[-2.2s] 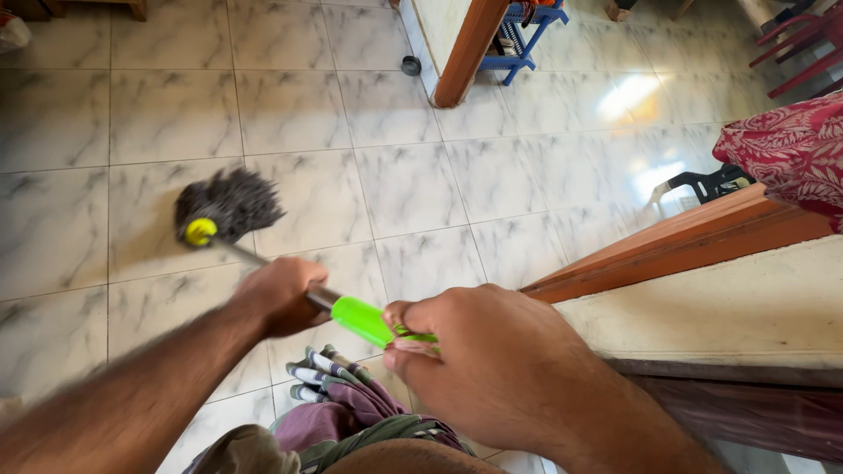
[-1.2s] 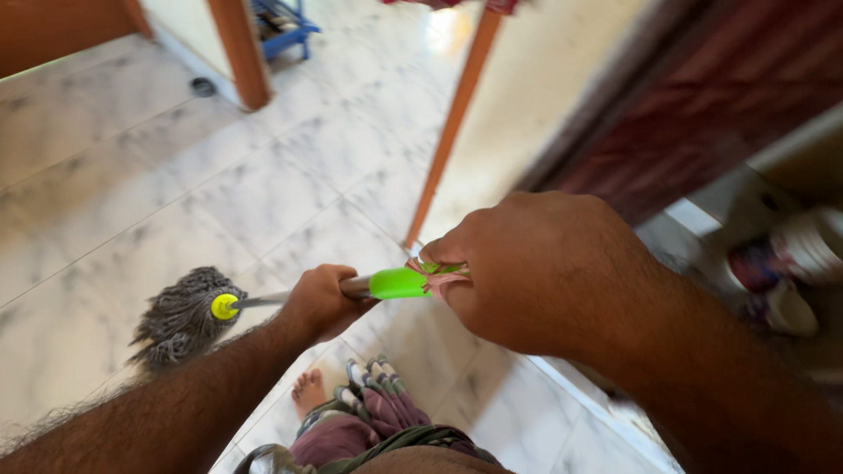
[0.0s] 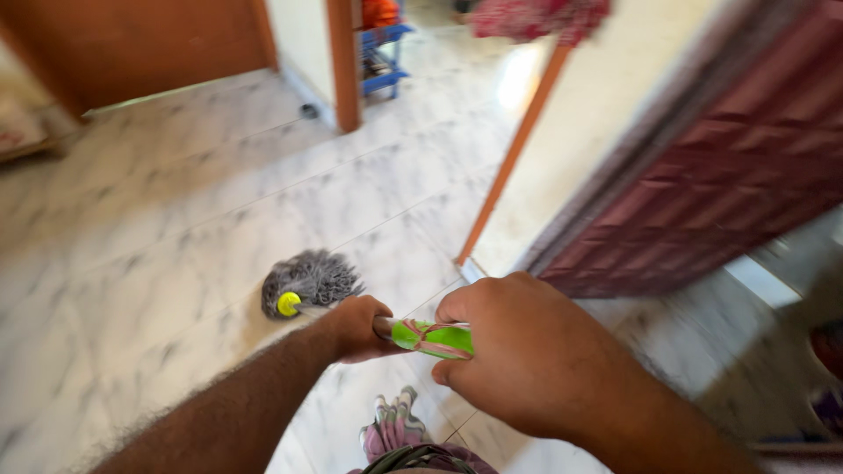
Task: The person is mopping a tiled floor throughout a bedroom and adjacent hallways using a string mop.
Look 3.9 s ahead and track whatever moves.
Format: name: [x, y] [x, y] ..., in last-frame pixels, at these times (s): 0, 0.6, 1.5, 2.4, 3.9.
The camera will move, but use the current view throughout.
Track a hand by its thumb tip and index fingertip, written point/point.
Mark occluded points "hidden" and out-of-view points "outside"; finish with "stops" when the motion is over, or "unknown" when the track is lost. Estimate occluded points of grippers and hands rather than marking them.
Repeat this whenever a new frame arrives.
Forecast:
string mop with grey head and green grip: [316, 311] outside outside outside outside
left hand: [409, 355]/[387, 342] [157, 469]/[138, 473] outside outside outside
right hand: [437, 382]/[454, 360] outside outside unknown

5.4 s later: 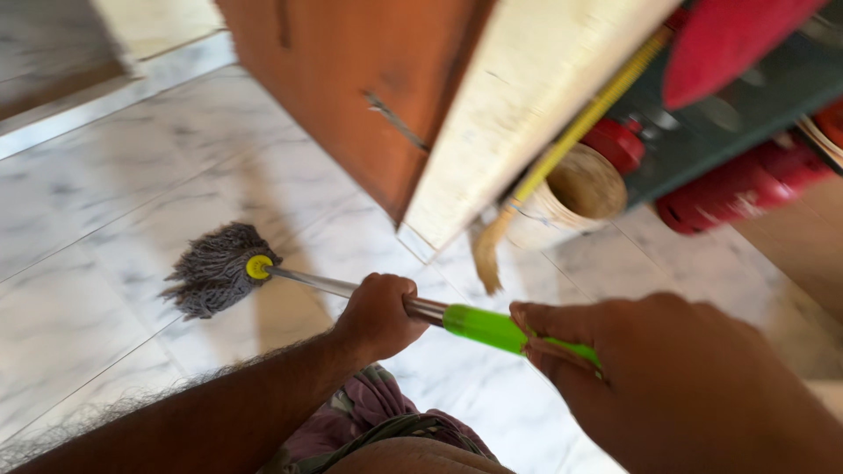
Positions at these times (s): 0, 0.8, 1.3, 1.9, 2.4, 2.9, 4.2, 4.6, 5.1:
string mop with grey head and green grip: [323, 283] [378, 358] outside outside outside outside [271, 394] [145, 349] [1, 240]
left hand: [424, 318]/[406, 322] [479, 399]/[451, 394] outside outside outside outside [414, 455]/[390, 400] [321, 414]/[295, 369] [219, 253]/[194, 247]
right hand: [547, 363]/[532, 326] outside/[586, 435] outside outside outside outside outside outside/[286, 445] [150, 278]/[168, 250]

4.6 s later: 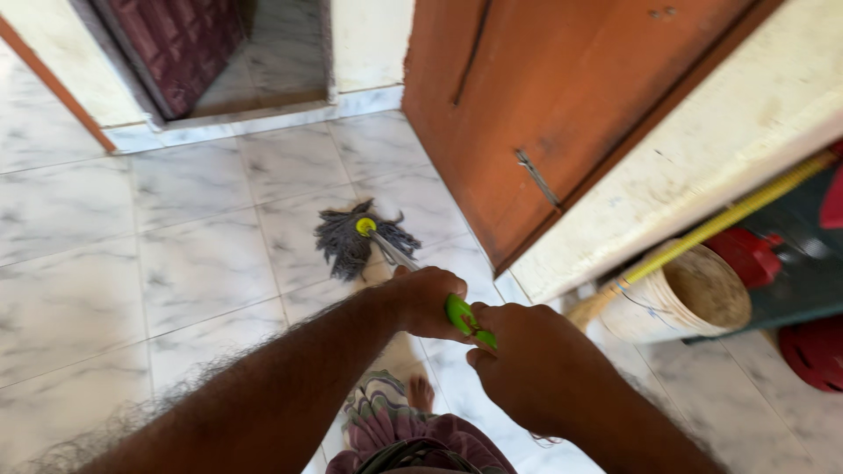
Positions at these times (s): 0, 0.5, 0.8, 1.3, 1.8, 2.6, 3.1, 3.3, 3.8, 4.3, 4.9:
string mop with grey head and green grip: [390, 249] [334, 159] [293, 116] [149, 103] outside outside outside outside outside outside outside
left hand: [473, 350]/[450, 316] [433, 211]/[409, 205] [398, 165]/[376, 165] [270, 149]/[254, 148] [117, 134]/[102, 133] outside outside outside outside outside outside
right hand: [468, 363]/[477, 339] [432, 198]/[432, 190] [394, 140]/[389, 132] [255, 112]/[252, 112] [60, 98]/[73, 90] outside outside outside outside outside outside

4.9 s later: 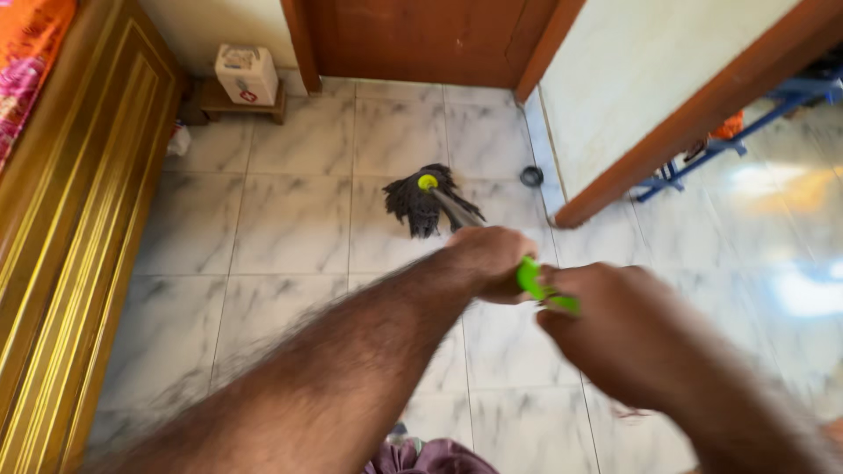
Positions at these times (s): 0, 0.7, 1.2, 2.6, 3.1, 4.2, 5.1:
string mop with grey head and green grip: [454, 211] [361, 73] [379, 9] outside outside outside [211, 17]
left hand: [531, 291]/[520, 275] [416, 153]/[408, 139] [440, 94]/[422, 91] outside outside outside [249, 31]/[229, 46]
right hand: [543, 320]/[548, 321] [410, 128]/[415, 131] [445, 27]/[447, 23] outside outside outside outside

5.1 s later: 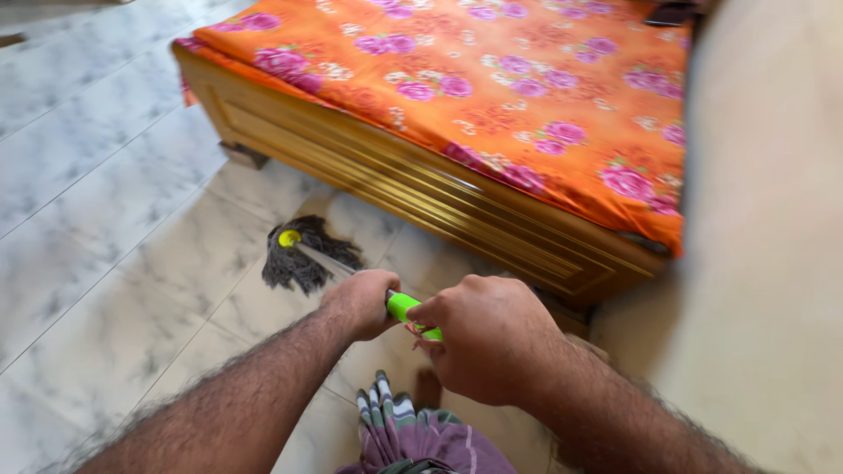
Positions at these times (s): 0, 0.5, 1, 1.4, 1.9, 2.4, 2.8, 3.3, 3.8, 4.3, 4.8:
string mop with grey head and green grip: [327, 262] [284, 176] [247, 128] [166, 74] [89, 53] [36, 17] outside outside outside outside outside
left hand: [401, 323]/[394, 297] [358, 235]/[347, 217] [309, 191]/[297, 173] [241, 110]/[238, 117] [178, 91]/[178, 96] [127, 59]/[128, 69] [97, 22]/[96, 32] [33, 4]/[36, 12] outside [6, 34]/[6, 32] outside
right hand: [433, 354]/[413, 334] [390, 208]/[378, 206] [324, 142]/[313, 150] [226, 65]/[233, 69] [145, 37]/[153, 36] outside/[100, 3] outside outside outside [34, 11]/[29, 9] outside

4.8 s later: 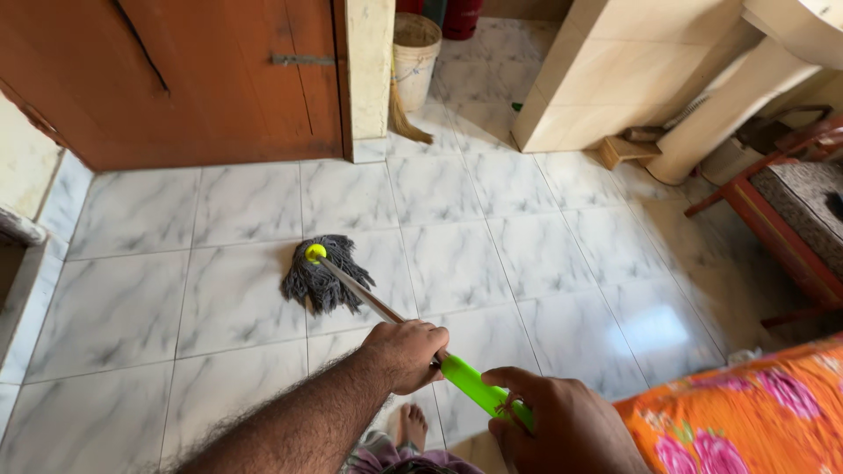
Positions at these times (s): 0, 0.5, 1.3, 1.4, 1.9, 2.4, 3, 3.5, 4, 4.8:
string mop with grey head and green grip: [369, 299] [368, 232] [290, 118] [289, 111] [270, 57] [243, 32] [106, 7] outside outside [133, 171]
left hand: [443, 377]/[432, 348] [444, 297]/[431, 279] [385, 172]/[363, 177] [381, 162]/[361, 166] [344, 112]/[325, 113] [315, 82]/[298, 88] [200, 13]/[190, 31] [82, 54]/[74, 72] [59, 136]/[54, 155] [99, 183]/[115, 206]
right hand: [499, 424]/[493, 378] [493, 309]/[489, 286] [398, 130]/[399, 132] [397, 120]/[397, 122] [359, 46]/[359, 52] [324, 11]/[326, 18] outside outside [8, 23]/[0, 48] [22, 53]/[34, 87]

